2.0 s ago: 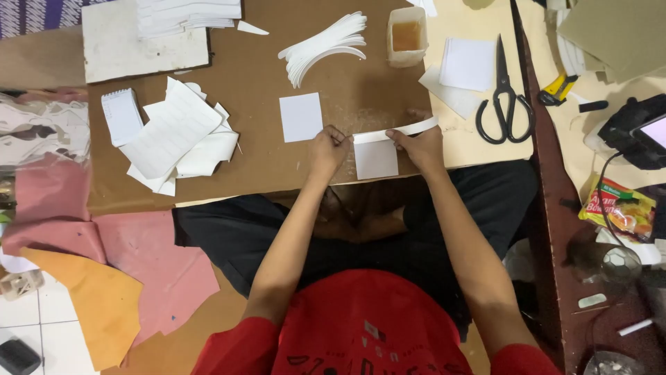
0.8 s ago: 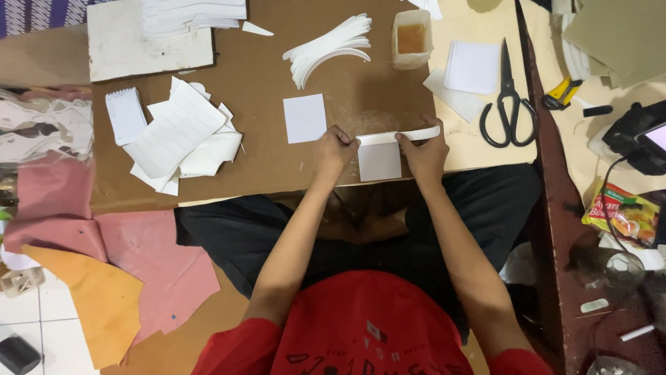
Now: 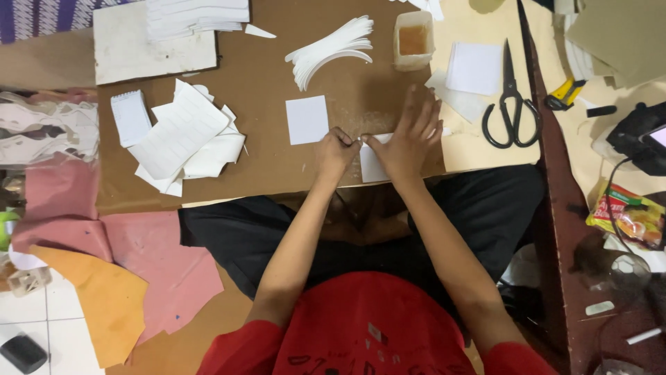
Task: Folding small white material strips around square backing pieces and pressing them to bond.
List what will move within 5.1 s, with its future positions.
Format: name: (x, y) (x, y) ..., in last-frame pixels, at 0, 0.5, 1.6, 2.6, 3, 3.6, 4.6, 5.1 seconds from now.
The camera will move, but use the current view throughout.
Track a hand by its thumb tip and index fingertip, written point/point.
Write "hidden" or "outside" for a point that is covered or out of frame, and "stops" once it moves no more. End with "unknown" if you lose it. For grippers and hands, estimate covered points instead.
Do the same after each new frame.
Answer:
narrow white strip: (387, 139) (404, 136) stops
narrow white strip: hidden hidden hidden (403, 141) (407, 170) (400, 146) (407, 151) (405, 149)
left hand: (355, 146)/(347, 147) (357, 146)/(349, 147) (303, 77)/(299, 76) (368, 135)/(367, 134) (381, 171)/(378, 168) (357, 148)/(359, 148) (369, 158)/(361, 158) (364, 153)/(358, 159)
right hand: (365, 138)/(411, 87) (395, 139)/(449, 93) (440, 129)/(466, 107) (390, 148)/(396, 121) (407, 174)/(398, 144) (427, 144)/(420, 122) (395, 153)/(416, 130) (395, 150)/(415, 131)

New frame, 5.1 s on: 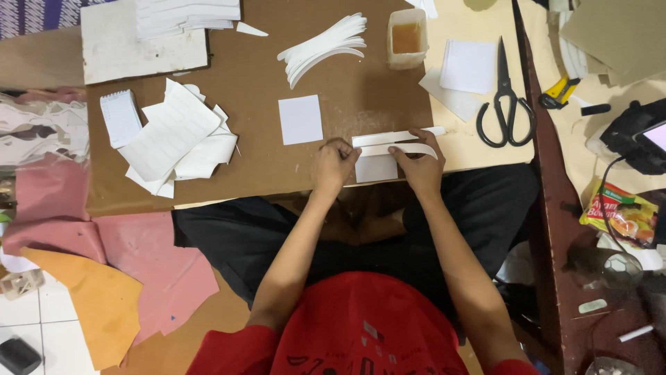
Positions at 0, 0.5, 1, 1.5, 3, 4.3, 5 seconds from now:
left hand: (357, 153)/(351, 159) (356, 154)/(349, 159) (351, 151)/(345, 153) (356, 154)/(347, 156) (357, 154)/(346, 156) (354, 154)/(343, 154) (317, 98)/(307, 97)
right hand: (388, 150)/(408, 131) (390, 148)/(410, 131) (389, 149)/(409, 133) (392, 146)/(410, 132) (398, 147)/(415, 134) (393, 148)/(444, 101) (418, 132)/(451, 106)

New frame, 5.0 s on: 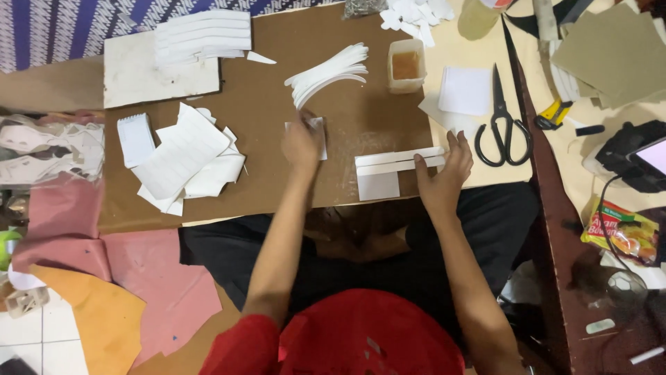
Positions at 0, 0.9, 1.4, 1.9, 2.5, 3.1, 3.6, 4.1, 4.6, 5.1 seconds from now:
narrow white strip: hidden (391, 133) (417, 178) (416, 184) (400, 181) (398, 179) (397, 179) (398, 180) (397, 179) (382, 179)
left hand: (320, 123)/(310, 122) (366, 120)/(370, 127) (388, 200)/(392, 192) (368, 193)/(368, 189) (356, 185)/(353, 187) (350, 185)/(349, 187) (353, 183)/(347, 188) stops
right hand: (416, 155)/(447, 132) (376, 142)/(411, 98) (425, 154)/(459, 136) (401, 182)/(420, 160) (390, 181)/(410, 166) (390, 180)/(409, 168) (391, 181)/(408, 168) (395, 181)/(414, 167) (393, 178)/(414, 164) (364, 183)/(408, 134)

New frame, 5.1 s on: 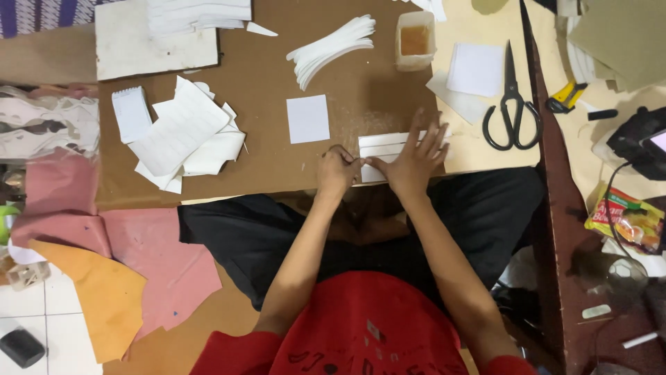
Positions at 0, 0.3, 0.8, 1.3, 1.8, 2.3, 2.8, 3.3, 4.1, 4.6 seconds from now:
narrow white strip: (389, 158) (405, 156) (404, 162) stops
narrow white strip: hidden hidden hidden hidden (390, 112) (394, 164) (403, 176) (424, 150) (411, 172) (409, 171)
left hand: (362, 164)/(352, 166) (360, 162)/(349, 163) (331, 83)/(317, 80) (324, 60)/(318, 59) (367, 110)/(369, 114) (380, 186)/(382, 178) (367, 171)/(366, 168) (368, 156)/(372, 154) (366, 177)/(360, 177) (361, 177)/(354, 177)
right hand: (370, 163)/(418, 111) (398, 158)/(455, 107) (413, 145)/(449, 116) (430, 148)/(455, 125) (422, 134)/(461, 108) (401, 140)/(433, 111) (409, 190)/(415, 138) (495, 155)/(446, 127) (401, 172)/(412, 162) (400, 174)/(412, 164)

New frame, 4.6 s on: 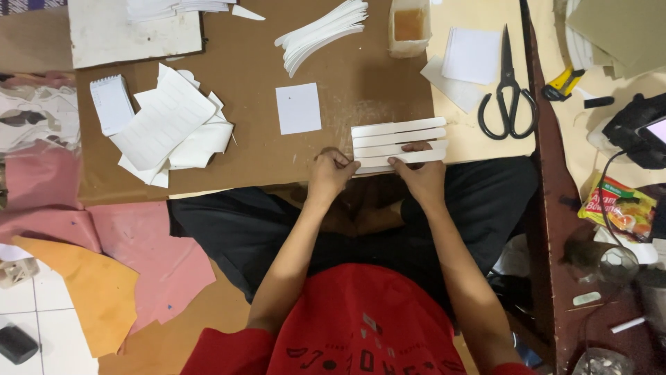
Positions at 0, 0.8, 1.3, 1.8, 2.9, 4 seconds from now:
white square backing piece: (375, 164) (375, 164) (375, 164) (375, 164) (375, 164) (384, 151)
narrow white strip: (399, 138) (399, 138) (399, 138) (399, 138) (399, 138) (409, 129)
narrow white strip: (394, 149) (394, 149) (394, 149) (394, 149) (394, 149) (412, 139)
left hand: (353, 165)/(346, 165) (348, 165)/(344, 166) (353, 163)/(344, 165) (353, 165)/(345, 166) (352, 163)/(345, 162) (370, 143)/(360, 146)
right hand: (392, 162)/(405, 151) (397, 160)/(407, 148) (394, 160)/(405, 150) (399, 157)/(413, 149) (382, 159)/(439, 108) (427, 140)/(479, 118)

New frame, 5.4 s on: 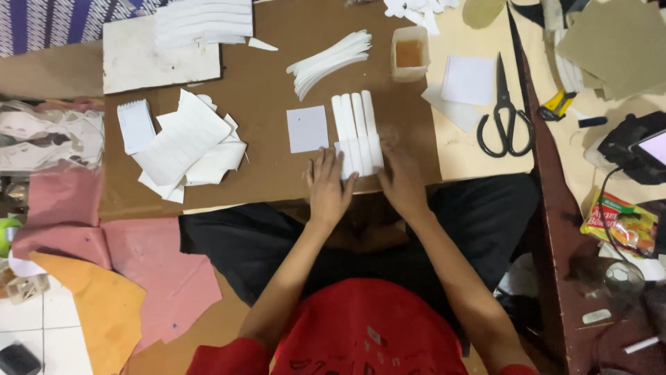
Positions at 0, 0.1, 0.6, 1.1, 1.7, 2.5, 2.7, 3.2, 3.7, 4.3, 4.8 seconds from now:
white square backing piece: (359, 156) (359, 157) (364, 153) (358, 157) (357, 157) (356, 154) (356, 154) (356, 154) (360, 158) (324, 165) (328, 160)
white square backing piece: (308, 129) (308, 129) (308, 129) (308, 129) (308, 129) (307, 126) (309, 126) (389, 147) (415, 146) stops
narrow white strip: (371, 131) (372, 131) (377, 131) (373, 132) (372, 133) (371, 127) (371, 127) (371, 127) (376, 135) (335, 141) (331, 139)
narrow white strip: (361, 133) (363, 133) (366, 132) (362, 133) (362, 134) (363, 130) (363, 130) (363, 130) (363, 135) (327, 141) (325, 138)
narrow white strip: (351, 134) (352, 134) (355, 131) (352, 133) (352, 135) (353, 132) (353, 132) (353, 132) (353, 135) (317, 143) (315, 124)
narrow white strip: (341, 135) (343, 135) (347, 131) (343, 134) (343, 135) (344, 132) (344, 132) (344, 132) (343, 135) (308, 142) (305, 119)
left hand: (357, 174)/(342, 153) (354, 175)/(342, 153) (382, 181)/(370, 150) (343, 165)/(341, 152) (336, 151)/(334, 154) (323, 138)/(297, 136) (319, 137)/(290, 135) (376, 151)/(366, 151) (343, 150)/(336, 155) (313, 160)/(294, 157) (322, 150)/(321, 131)
right hand: (379, 167)/(381, 146) (371, 169)/(377, 151) (401, 159)/(414, 137) (400, 167)/(404, 161) (374, 172)/(385, 148) (381, 169)/(397, 148) (384, 169)/(399, 149) (381, 142)/(424, 123) (418, 150)/(448, 134) stops

